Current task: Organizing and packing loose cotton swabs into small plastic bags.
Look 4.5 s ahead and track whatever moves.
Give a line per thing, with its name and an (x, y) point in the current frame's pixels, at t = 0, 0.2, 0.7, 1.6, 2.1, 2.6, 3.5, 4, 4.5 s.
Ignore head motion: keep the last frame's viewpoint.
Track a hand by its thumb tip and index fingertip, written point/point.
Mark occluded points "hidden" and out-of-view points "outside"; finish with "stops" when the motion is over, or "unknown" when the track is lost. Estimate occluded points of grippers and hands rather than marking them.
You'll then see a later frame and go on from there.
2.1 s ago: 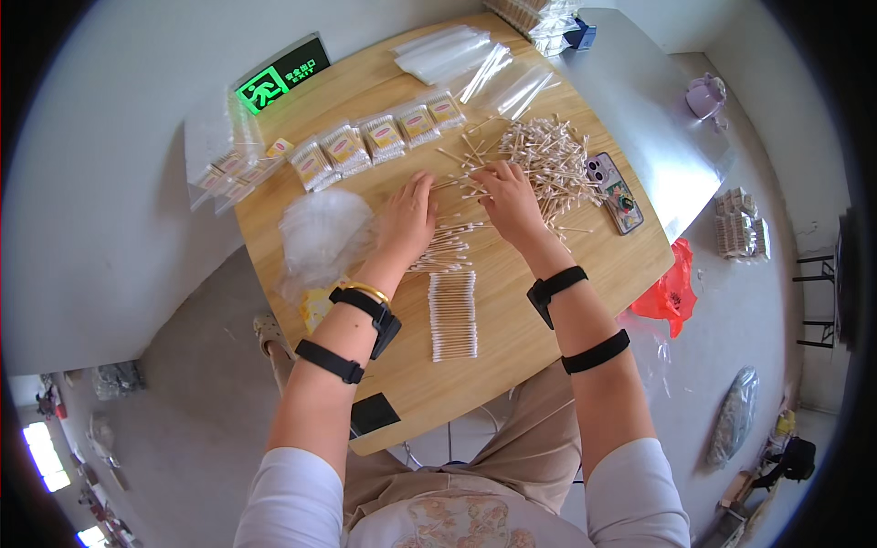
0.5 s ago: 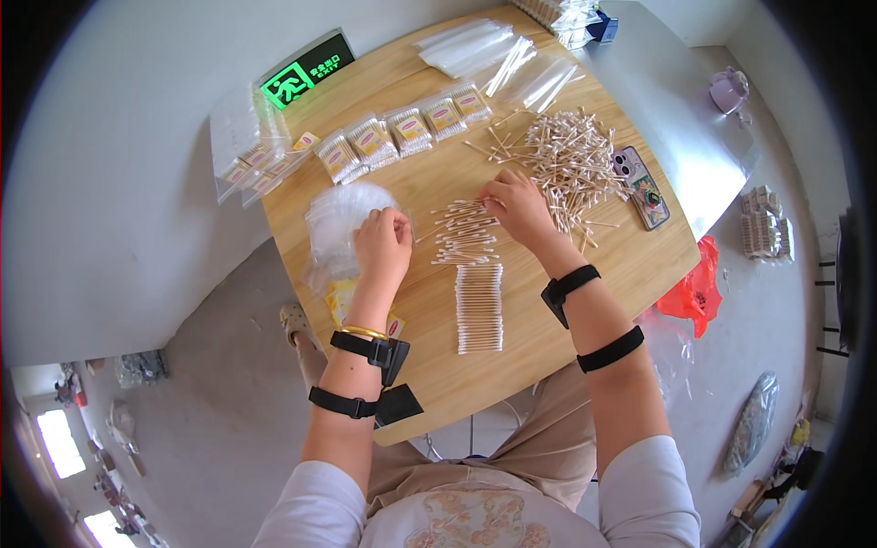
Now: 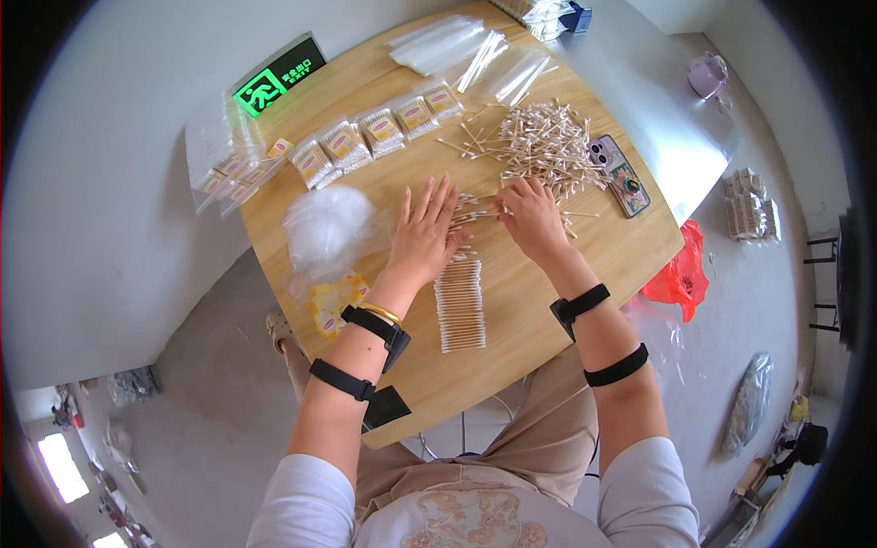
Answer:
left hand: (468, 230)/(452, 187) (468, 231)/(444, 186) (465, 241)/(436, 195) (406, 237)/(380, 203) (469, 226)/(441, 181) (459, 227)/(450, 192) (430, 231)/(417, 197) (456, 236)/(446, 196) (467, 249)/(454, 194)
right hand: (504, 214)/(501, 207) (509, 213)/(508, 210) (514, 196)/(512, 194) (493, 215)/(485, 192) (502, 208)/(497, 189) (497, 210)/(494, 189) (495, 214)/(490, 193) (488, 215)/(481, 185) (488, 215)/(481, 185)

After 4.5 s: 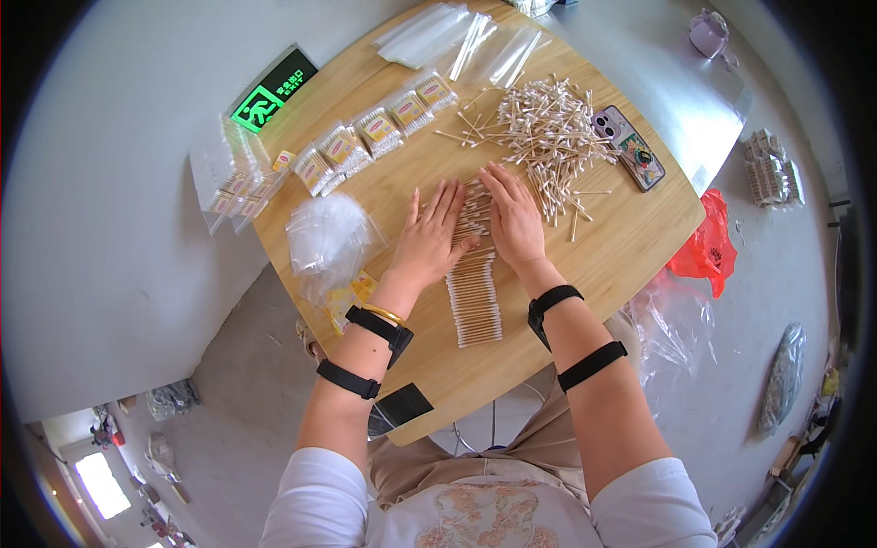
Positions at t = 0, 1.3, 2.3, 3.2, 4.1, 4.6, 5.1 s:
single cotton swab: hidden (451, 159) (452, 451) hidden hidden hidden hidden
left hand: (479, 240)/(460, 185) (441, 164)/(438, 168) (458, 453)/(446, 453) (507, 501)/(518, 467) (448, 306)/(442, 290) (456, 236)/(433, 204) (469, 215)/(443, 175)
right hand: (497, 202)/(486, 173) (496, 198)/(490, 173) (470, 457)/(457, 454) (764, 350)/(777, 346) (538, 243)/(538, 235) (502, 208)/(492, 188) (502, 200)/(490, 181)

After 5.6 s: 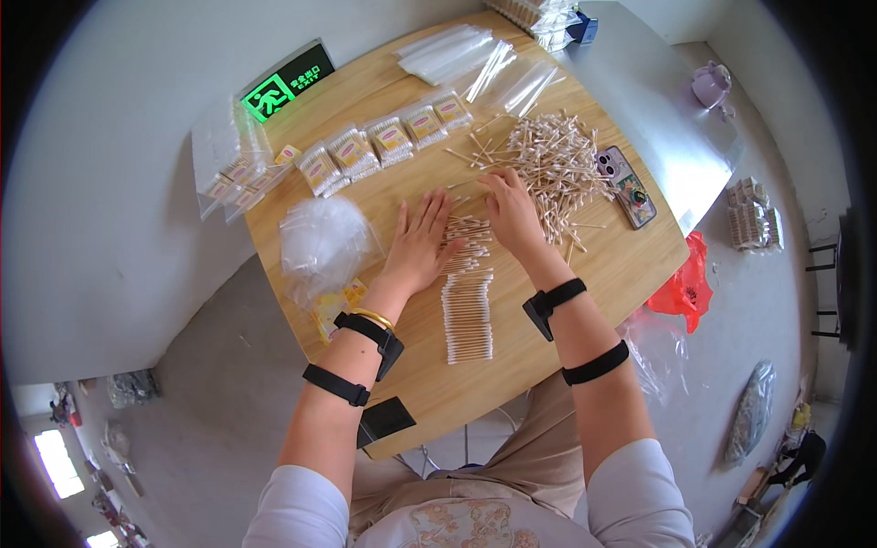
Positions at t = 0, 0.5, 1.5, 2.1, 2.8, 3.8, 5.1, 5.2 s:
left hand: (464, 242)/(444, 195) (460, 246)/(449, 203) (457, 255)/(458, 220) (456, 247)/(440, 203) (480, 256)/(443, 205) (480, 270)/(467, 219) (425, 201)/(421, 198) (428, 203)/(427, 200)
right hand: (493, 198)/(483, 181) (479, 217)/(480, 213) (510, 194)/(505, 192) (499, 224)/(492, 214) (497, 265)/(503, 233) (491, 266)/(500, 233) unknown

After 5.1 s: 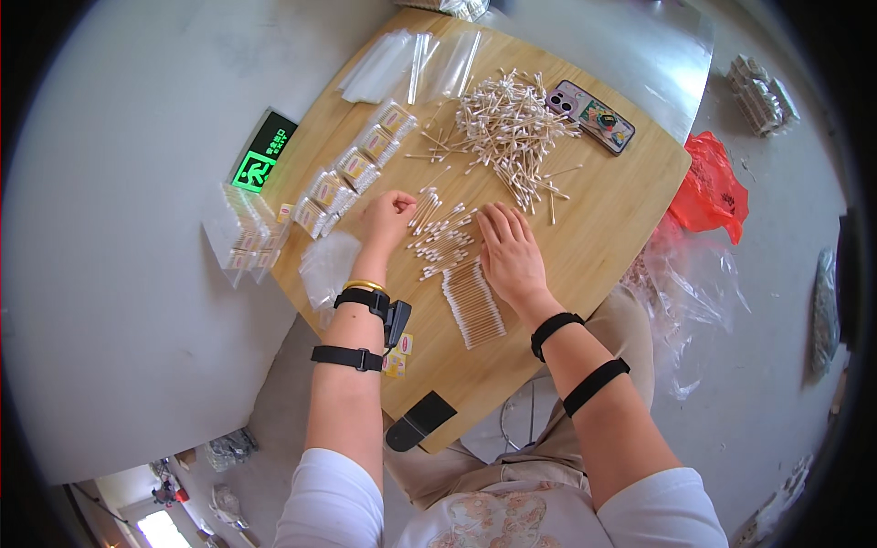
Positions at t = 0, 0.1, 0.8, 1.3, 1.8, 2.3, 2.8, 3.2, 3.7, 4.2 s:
single cotton swab: hidden hidden hidden (444, 202) (443, 205) (375, 258) hidden hidden hidden hidden
left hand: (414, 207)/(411, 205) (417, 207)/(416, 204) (444, 200)/(440, 199) (440, 196)/(438, 192) (441, 196)/(436, 195) (361, 248)/(357, 248) (327, 481)/(314, 474) (452, 308)/(430, 269) (498, 274)/(451, 233) (429, 246)/(399, 221)

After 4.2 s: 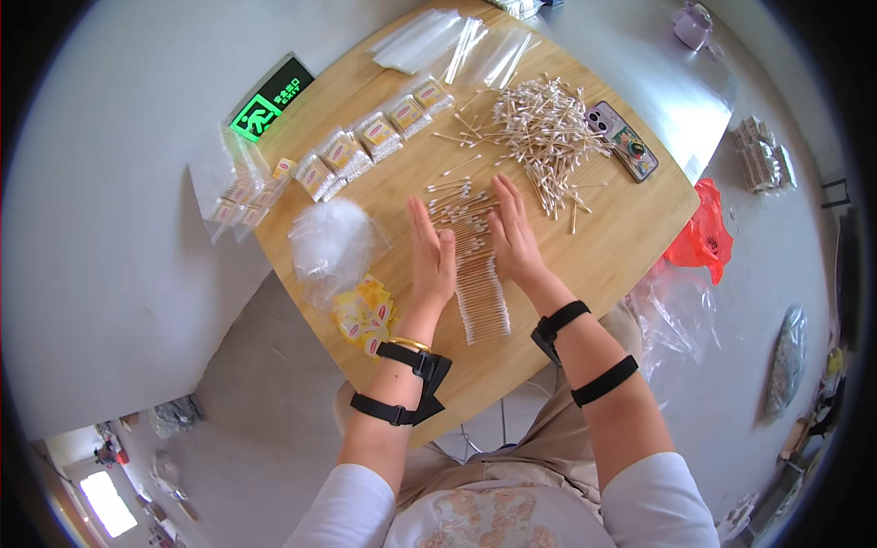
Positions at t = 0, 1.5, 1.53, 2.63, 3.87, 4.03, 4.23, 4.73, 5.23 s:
single cotton swab: hidden hidden hidden hidden (522, 234) (667, 223) hidden hidden hidden
left hand: (447, 231)/(413, 199) (473, 246)/(435, 201) (476, 250)/(444, 203) (460, 255)/(459, 233) (471, 256)/(471, 232) (450, 257)/(449, 237) (459, 253)/(458, 235) (462, 257)/(463, 235) (465, 257)/(459, 226)
right hand: (492, 217)/(497, 182) (518, 233)/(518, 204) (518, 232)/(517, 205) (519, 230)/(518, 227) (551, 240)/(552, 234) (670, 228)/(674, 223) (759, 227)/(763, 221) (589, 216)/(588, 204) (511, 230)/(501, 224)

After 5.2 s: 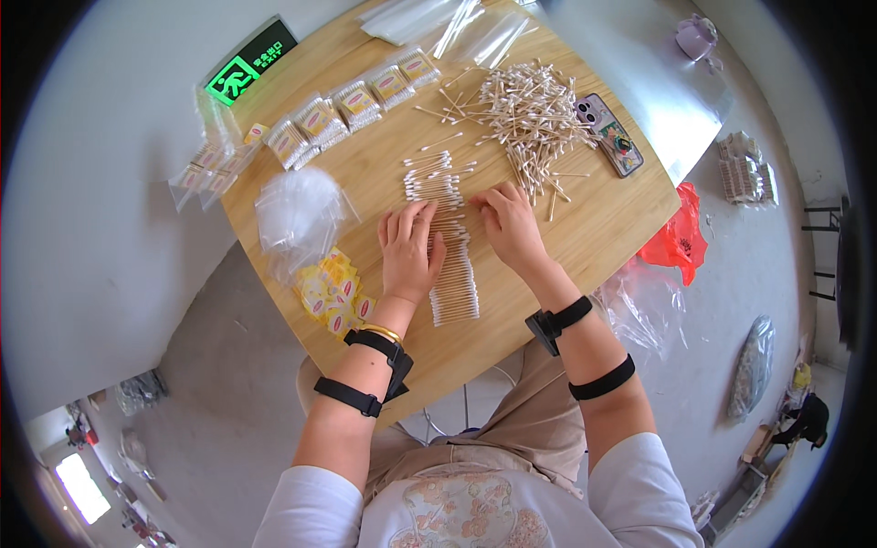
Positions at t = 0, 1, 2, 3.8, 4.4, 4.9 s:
left hand: (437, 236)/(433, 203) (450, 238)/(430, 193) (447, 197)/(414, 160) (456, 202)/(419, 161) stops
right hand: (487, 211)/(476, 205) (479, 230)/(480, 211) (456, 182)/(451, 144) (462, 143)/(459, 142) (442, 138)/(442, 137) (447, 142)/(442, 137)

